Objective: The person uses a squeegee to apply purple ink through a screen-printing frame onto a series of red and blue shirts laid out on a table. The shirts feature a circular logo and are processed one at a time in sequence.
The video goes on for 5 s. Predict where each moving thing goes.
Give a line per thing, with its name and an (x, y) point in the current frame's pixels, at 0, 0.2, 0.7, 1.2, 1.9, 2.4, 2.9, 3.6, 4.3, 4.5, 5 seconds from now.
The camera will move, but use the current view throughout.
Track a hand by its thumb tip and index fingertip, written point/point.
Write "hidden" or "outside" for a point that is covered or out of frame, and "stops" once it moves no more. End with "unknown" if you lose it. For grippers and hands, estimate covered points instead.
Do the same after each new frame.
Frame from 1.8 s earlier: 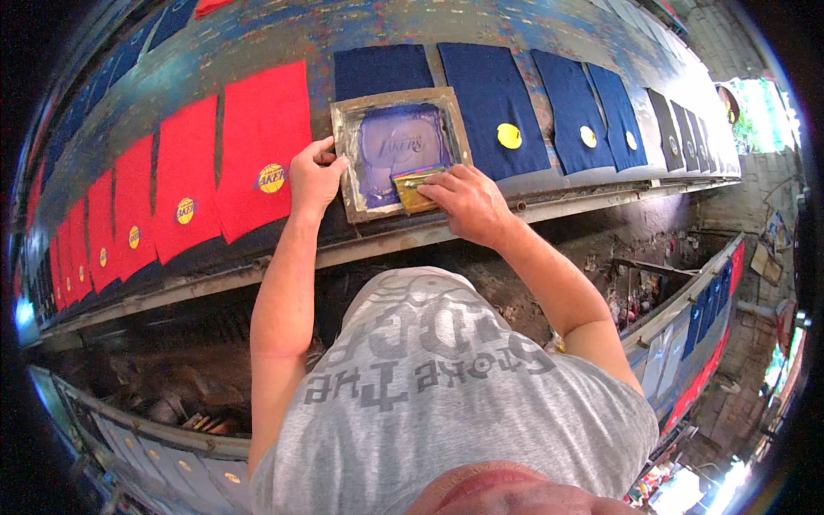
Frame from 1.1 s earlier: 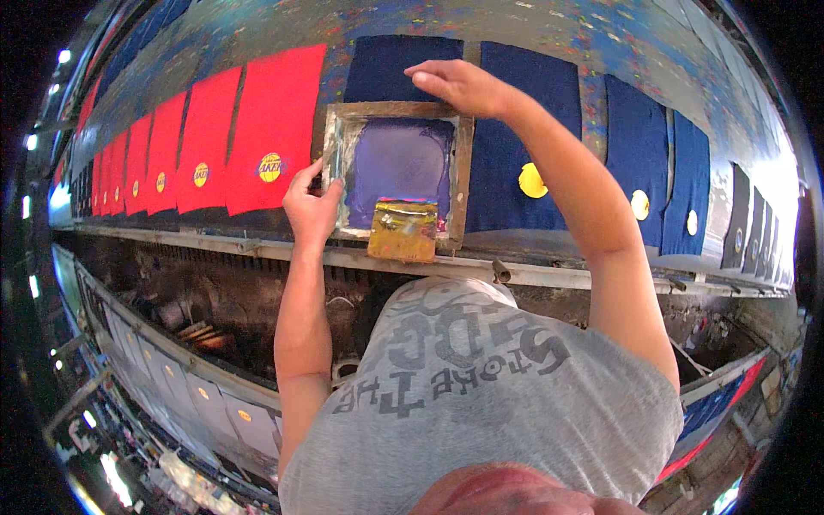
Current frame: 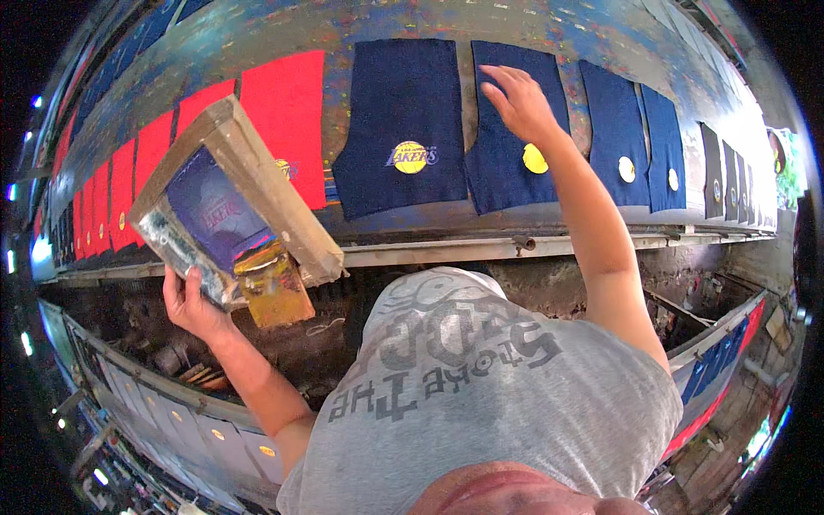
wooden screen-printing frame with purple mesh: (229, 210) (227, 207) (244, 184) (392, 132) (534, 159) (528, 158) (527, 158) (516, 159) (525, 157) stops
yellow squeegee: (273, 287) (268, 285) (286, 276) (451, 209) (565, 208) (565, 208) (565, 208) (557, 205) (551, 194) (532, 155) (528, 177)
left hand: (192, 268)/(171, 254) (191, 267)/(171, 254) (196, 246)/(175, 228) (327, 181)/(294, 156) (476, 172)/(462, 140) (470, 173)/(453, 142) (469, 172)/(449, 142) (472, 172)/(454, 142) (477, 169)/(460, 140) stops
right hand: (484, 89)/(483, 64) (507, 130)/(522, 94) (490, 131)/(508, 92) (578, 204)/(571, 161) (583, 227)/(592, 189) (580, 233)/(589, 188) (578, 234)/(588, 189) (562, 240)/(556, 212) (565, 217)/(552, 196) (553, 178)/(535, 158) (549, 194)/(530, 174)

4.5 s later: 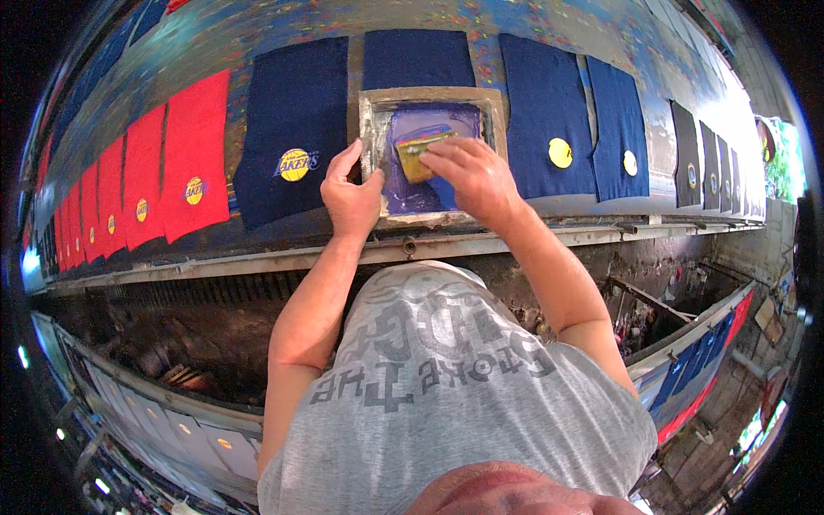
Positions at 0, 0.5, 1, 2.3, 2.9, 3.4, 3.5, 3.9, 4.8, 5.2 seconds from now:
wooden screen-printing frame with purple mesh: (433, 154) (435, 155) (435, 156) (436, 157) (432, 156) (437, 151) (438, 152) (432, 144) (238, 106) (263, 87)
yellow squeegee: (425, 152) (421, 177) (449, 120) (448, 131) (447, 211) (456, 208) (456, 208) (452, 212) (275, 160) (296, 156)
left hand: (376, 170)/(360, 140) (376, 170)/(361, 141) (379, 172)/(362, 144) (379, 173)/(361, 146) (372, 174)/(353, 147) (380, 172)/(363, 145) (380, 173)/(364, 143) (373, 176)/(351, 145) (194, 176)/(169, 161) (204, 156)/(177, 139)
right hand: (454, 174)/(426, 155) (447, 193)/(419, 174) (480, 134)/(452, 113) (483, 143)/(454, 126) (470, 236)/(455, 201) (431, 73)/(435, 73) (434, 66)/(442, 71) (442, 39)/(446, 61) (533, 407)/(528, 379) (524, 399)/(527, 383)

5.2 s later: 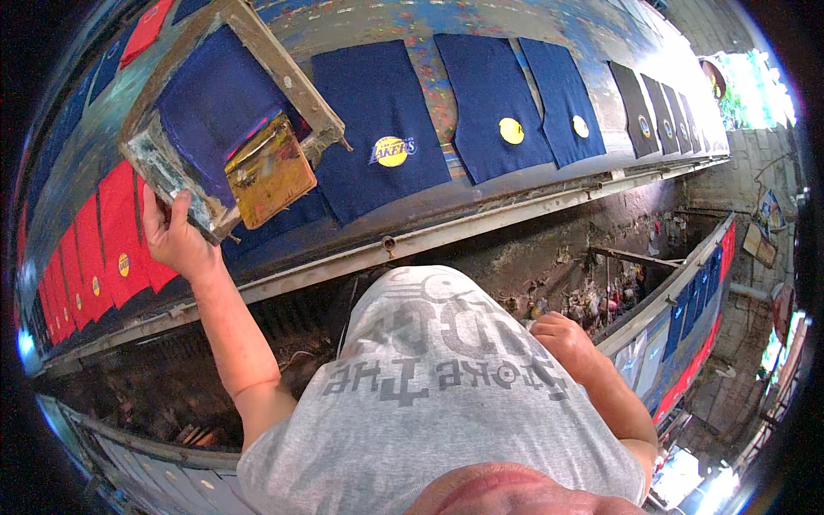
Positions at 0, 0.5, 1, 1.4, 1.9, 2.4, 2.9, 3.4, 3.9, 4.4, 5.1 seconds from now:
wooden screen-printing frame with purple mesh: (228, 118) (231, 121) (339, 110) (497, 132) (515, 133) (516, 132) (522, 132) (514, 132) (508, 134) (495, 140) (509, 136)
yellow squeegee: (269, 174) (288, 166) (421, 157) (529, 180) (539, 181) (541, 182) (549, 177) (540, 181) (537, 177) (534, 176) (541, 177)
left hand: (181, 191)/(153, 178) (193, 199)/(160, 185) (300, 174)/(252, 158) (453, 155)/(428, 125) (472, 165)/(452, 132) (472, 164)/(450, 132) (480, 166)/(464, 130) (469, 165)/(446, 135) (462, 162)/(438, 134) (462, 160)/(437, 133) (463, 153)/(463, 126)
right hand: (535, 368)/(534, 351) (574, 333)/(566, 316) (617, 282)/(608, 267) (579, 207)/(583, 178) (568, 194)/(574, 159) (574, 195)/(575, 159) (578, 201)/(581, 161) (576, 202)/(578, 160) (574, 196)/(571, 157) (556, 202)/(546, 179) (563, 192)/(548, 173)

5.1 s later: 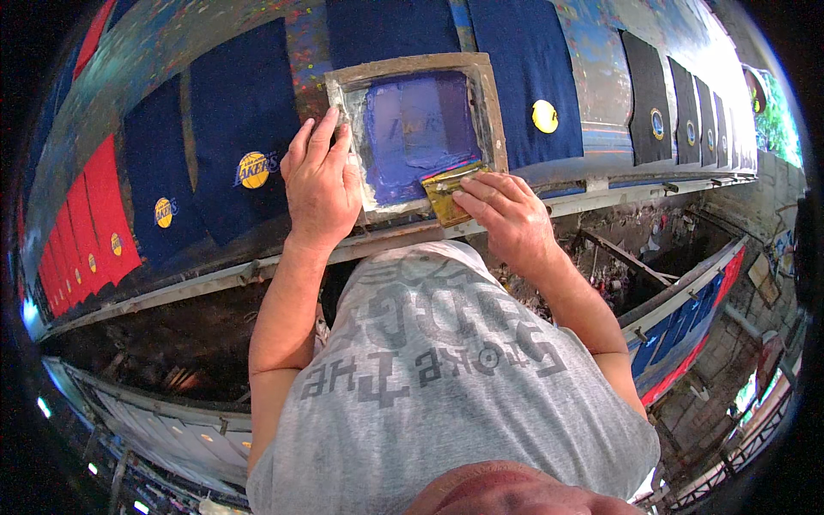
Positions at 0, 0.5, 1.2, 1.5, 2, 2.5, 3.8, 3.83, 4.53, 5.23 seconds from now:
wooden screen-printing frame with purple mesh: (416, 134) (416, 133) (418, 134) (417, 134) (415, 132) (418, 131) (408, 136) (404, 134) (191, 201) (258, 133)
yellow squeegee: (453, 193) (403, 124) (427, 190) (435, 88) (428, 170) (422, 186) (433, 209) (432, 209) (258, 288) (296, 228)
left hand: (345, 163)/(347, 128) (348, 156)/(350, 124) (352, 157)/(349, 124) (346, 155)/(345, 126) (344, 158)/(346, 124) (347, 157)/(348, 123) (340, 178)/(321, 154) (335, 178)/(313, 155) (176, 302)/(143, 295) (208, 222)/(179, 206)
right hand: (484, 216)/(459, 192) (438, 137)/(407, 118) (460, 204)/(432, 187) (468, 95)/(442, 79) (470, 172)/(441, 162) (459, 197)/(424, 187) (518, 176)/(527, 143) (525, 171)/(534, 139) (486, 94)/(502, 50) (578, 124)/(585, 96)

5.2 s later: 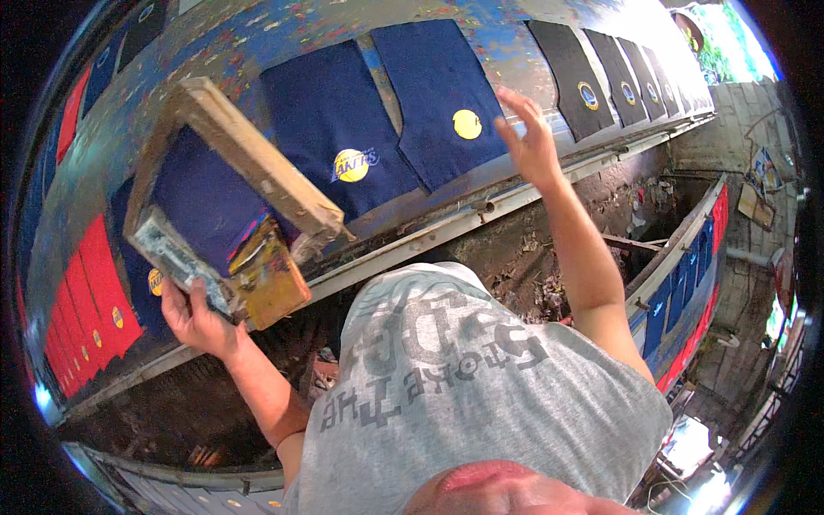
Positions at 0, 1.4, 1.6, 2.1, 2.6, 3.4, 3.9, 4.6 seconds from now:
wooden screen-printing frame with purple mesh: (225, 200) (460, 134) (451, 137) (458, 132) (464, 132) stops
yellow squeegee: (268, 274) (490, 179) (487, 180) (497, 174) (457, 128) (480, 178) (476, 129) (482, 168)
left hand: (194, 281)/(168, 270) (410, 165)/(381, 141) (409, 165)/(382, 142) (411, 163)/(405, 137) (410, 161)/(410, 135) (411, 157)/(411, 134) (406, 162)/(410, 136) (415, 159)/(413, 134)
right hand: (495, 119)/(496, 92) (532, 183)/(528, 143) (523, 206)/(514, 171) (522, 186)/(504, 167) (489, 138)/(467, 124) (505, 179)/(488, 169) (505, 131)/(489, 123) (511, 166)/(493, 160)

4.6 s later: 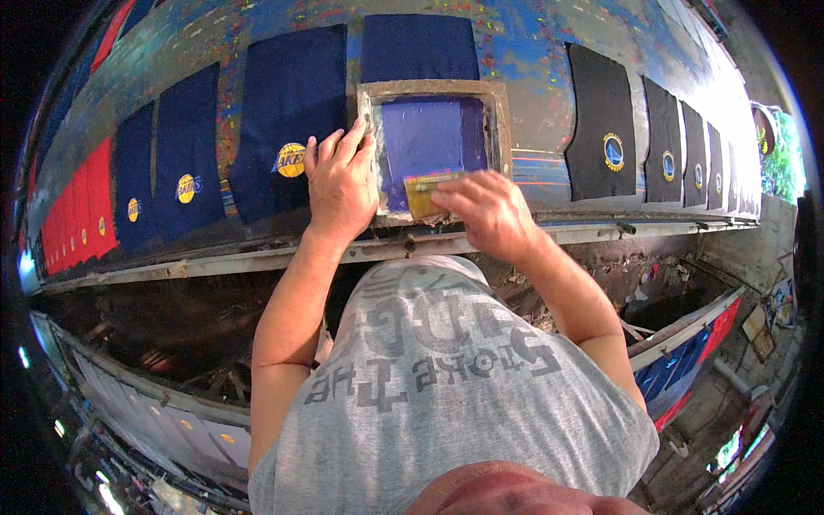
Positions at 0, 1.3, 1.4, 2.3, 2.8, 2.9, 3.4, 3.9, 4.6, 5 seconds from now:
wooden screen-printing frame with purple mesh: (434, 151) (437, 148) (436, 145) (397, 177) (570, 249) (586, 257) (652, 317) (686, 311) (711, 282) (728, 273)
yellow squeegee: (434, 196) (451, 219) (449, 220) (403, 255) (530, 297) (546, 300) (613, 339) (653, 321) (691, 292) (713, 282)
left hand: (363, 165)/(369, 139) (373, 176)/(364, 153) (362, 176)/(348, 150) (309, 212)/(285, 180) (521, 267)/(507, 200) (546, 281)/(533, 222) (633, 321)/(636, 288) (678, 305)/(680, 289) (708, 274)/(707, 262) (726, 268)/(725, 258)
right hand: (465, 203)/(441, 192) (527, 198)/(535, 173) (550, 188)/(558, 165) (504, 273)/(495, 220) (589, 321)/(588, 293) (600, 326)/(603, 298) (637, 374)/(641, 351) (621, 403)/(624, 396) (665, 367)/(665, 364) (689, 361)/(687, 359)

